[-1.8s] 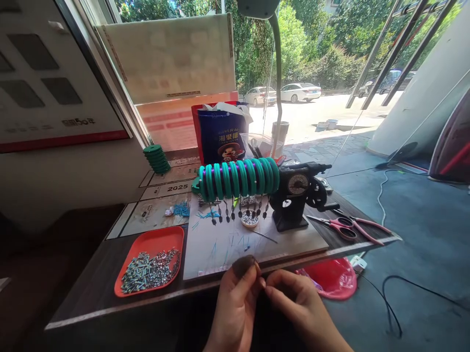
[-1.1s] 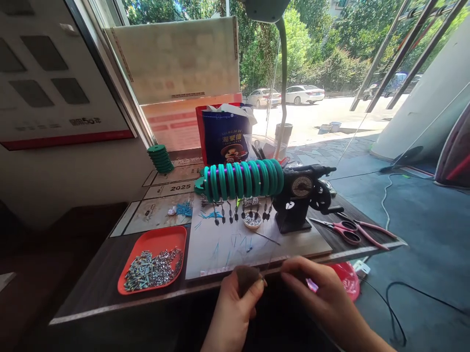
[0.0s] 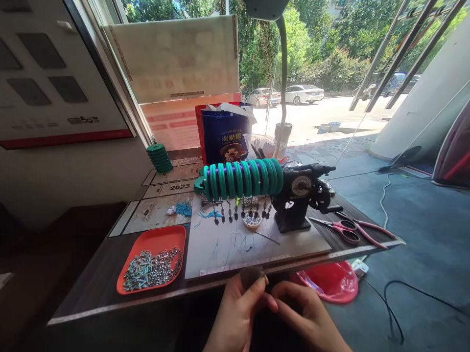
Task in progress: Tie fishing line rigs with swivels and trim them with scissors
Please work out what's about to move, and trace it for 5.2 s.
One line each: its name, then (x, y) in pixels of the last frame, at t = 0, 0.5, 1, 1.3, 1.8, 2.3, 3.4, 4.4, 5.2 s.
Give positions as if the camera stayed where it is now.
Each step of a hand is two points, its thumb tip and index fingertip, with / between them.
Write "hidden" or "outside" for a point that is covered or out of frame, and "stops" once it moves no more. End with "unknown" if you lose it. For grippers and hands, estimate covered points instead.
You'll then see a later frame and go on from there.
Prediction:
thin fishing line with small metal swivel: (266, 281) (267, 281) (264, 279) (262, 277) (272, 284) (272, 284) (248, 271) (247, 253) (266, 279)
left hand: (266, 276)/(265, 279) (271, 276)/(267, 284) (265, 273)/(263, 276) (268, 273)/(264, 278) (275, 280)/(274, 288) (276, 281)/(275, 292) (258, 267)/(251, 278) (255, 268)/(260, 266) (268, 282)/(262, 290)
right hand: (269, 300)/(271, 313) (276, 281)/(278, 291) (269, 313)/(271, 322) (272, 301)/(275, 313) (279, 271)/(268, 266) (282, 275)/(272, 251) (256, 271)/(254, 275) (249, 249)/(245, 250) (274, 297)/(266, 301)

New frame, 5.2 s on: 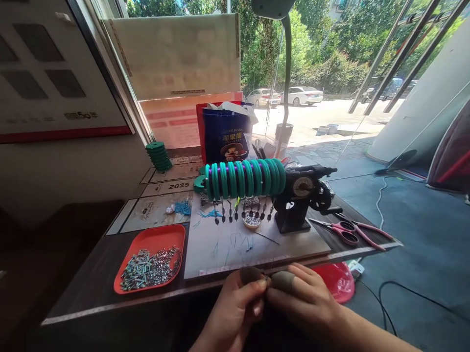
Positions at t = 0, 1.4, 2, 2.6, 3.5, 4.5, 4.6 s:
thin fishing line with small metal swivel: (267, 280) (281, 290) (248, 265) (225, 248) (235, 267) (246, 281) (258, 285)
left hand: (270, 282)/(263, 290) (277, 282)/(277, 290) (247, 269)/(249, 274) (234, 263)/(242, 258) (230, 268)/(238, 274) (248, 274)/(248, 289) (256, 276)/(253, 280)
right hand: (276, 297)/(268, 301) (299, 312)/(291, 324) (252, 267)/(252, 272) (219, 240)/(219, 243) (240, 275)/(238, 287) (252, 304)/(249, 316) (266, 298)/(262, 305)

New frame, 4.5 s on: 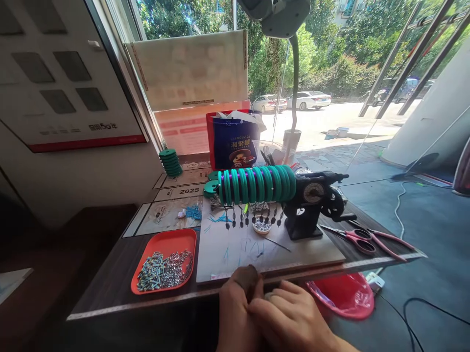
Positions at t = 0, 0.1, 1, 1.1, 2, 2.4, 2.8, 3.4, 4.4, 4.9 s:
thin fishing line with small metal swivel: (260, 286) (272, 290) (278, 291) (279, 291) (276, 282) (278, 287) (283, 298) (282, 290) (242, 258) (267, 283)
left hand: (261, 278)/(262, 294) (270, 280)/(266, 285) (281, 285)/(276, 292) (281, 286)/(278, 294) (281, 281)/(277, 284) (283, 287)/(278, 301) (285, 291)/(282, 300) (282, 287)/(276, 289) (257, 272)/(258, 278) (268, 285)/(261, 279)
right hand: (267, 307)/(264, 320) (280, 303)/(277, 310) (277, 313)/(274, 320) (285, 305)/(285, 310) (282, 284)/(283, 292) (285, 282)/(284, 285) (289, 316)/(279, 316) (292, 328)/(303, 350) (238, 249)/(233, 246) (274, 298)/(266, 299)

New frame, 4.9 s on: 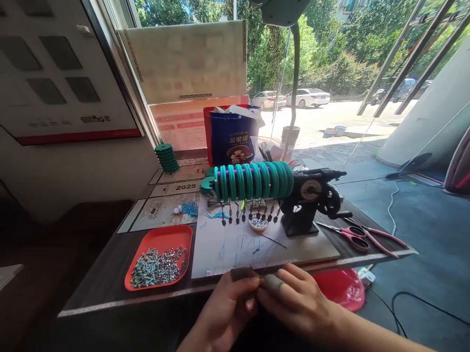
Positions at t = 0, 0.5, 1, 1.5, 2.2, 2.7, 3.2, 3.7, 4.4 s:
thin fishing line with small metal swivel: (261, 280) (255, 279) (235, 249) (252, 273) (253, 271) (261, 285) (263, 290) (237, 261) (249, 276)
left hand: (262, 281)/(255, 276) (253, 278)/(253, 283) (245, 270)/(239, 256) (252, 270)/(252, 282) (257, 271)/(256, 282) (261, 285)/(255, 283) (264, 283)/(259, 287) (240, 274)/(241, 269) (252, 274)/(241, 277)
right hand: (267, 294)/(259, 295) (259, 311)/(268, 332) (224, 244)/(224, 245) (259, 268)/(254, 276) (258, 272)/(256, 276) (274, 308)/(263, 304) (272, 317)/(275, 332) (233, 255)/(238, 256) (255, 287)/(254, 296)

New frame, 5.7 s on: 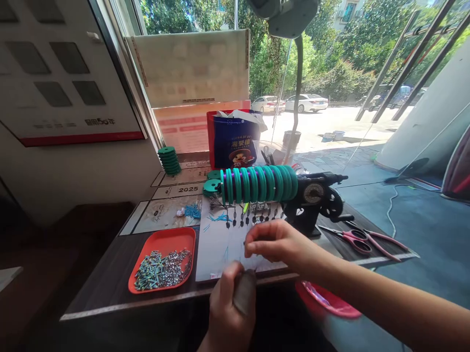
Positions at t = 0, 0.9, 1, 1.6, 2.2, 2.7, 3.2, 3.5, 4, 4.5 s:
thin fishing line with small metal swivel: (245, 260) (258, 274) (259, 275) (266, 288) (253, 274) (237, 259) (260, 280) (264, 282) (270, 288) (276, 295)
left hand: (248, 276)/(246, 269) (257, 273)/(256, 272) (259, 274)/(257, 275) (267, 287)/(263, 287) (253, 280)/(248, 277) (246, 272)/(253, 275) (262, 281)/(254, 280) (261, 280)/(257, 278) (274, 285)/(272, 290) (278, 290)/(273, 295)
right hand: (246, 250)/(248, 254) (279, 303)/(264, 301) (281, 303)/(264, 299) (264, 297)/(264, 299) (256, 286)/(260, 295) (236, 261)/(235, 260) (266, 294)/(256, 292) (274, 296)/(266, 300) (267, 299)/(263, 311) (273, 303)/(277, 320)

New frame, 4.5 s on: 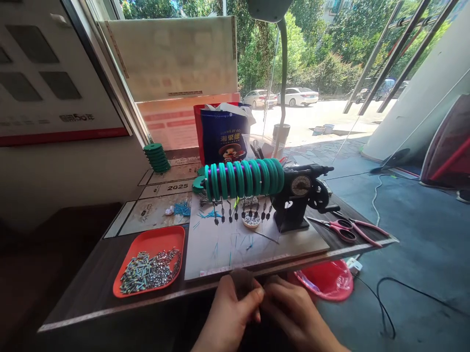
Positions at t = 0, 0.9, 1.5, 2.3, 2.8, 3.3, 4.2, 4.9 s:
thin fishing line with small metal swivel: (263, 289) (225, 259) (250, 280) (245, 281) (226, 262) (246, 271) (254, 277) (261, 285)
left hand: (265, 285)/(260, 290) (241, 278)/(246, 281) (251, 282)/(244, 283) (243, 279)/(236, 275) (239, 278)/(246, 270) (245, 273)/(247, 277) (259, 277)/(255, 288) (262, 285)/(263, 289)
right hand: (260, 298)/(264, 314) (227, 257)/(227, 261) (254, 296)/(247, 293) (245, 304)/(251, 313) (223, 262)/(223, 262) (251, 273)/(245, 276) (264, 272)/(255, 274) (261, 300)/(256, 310)

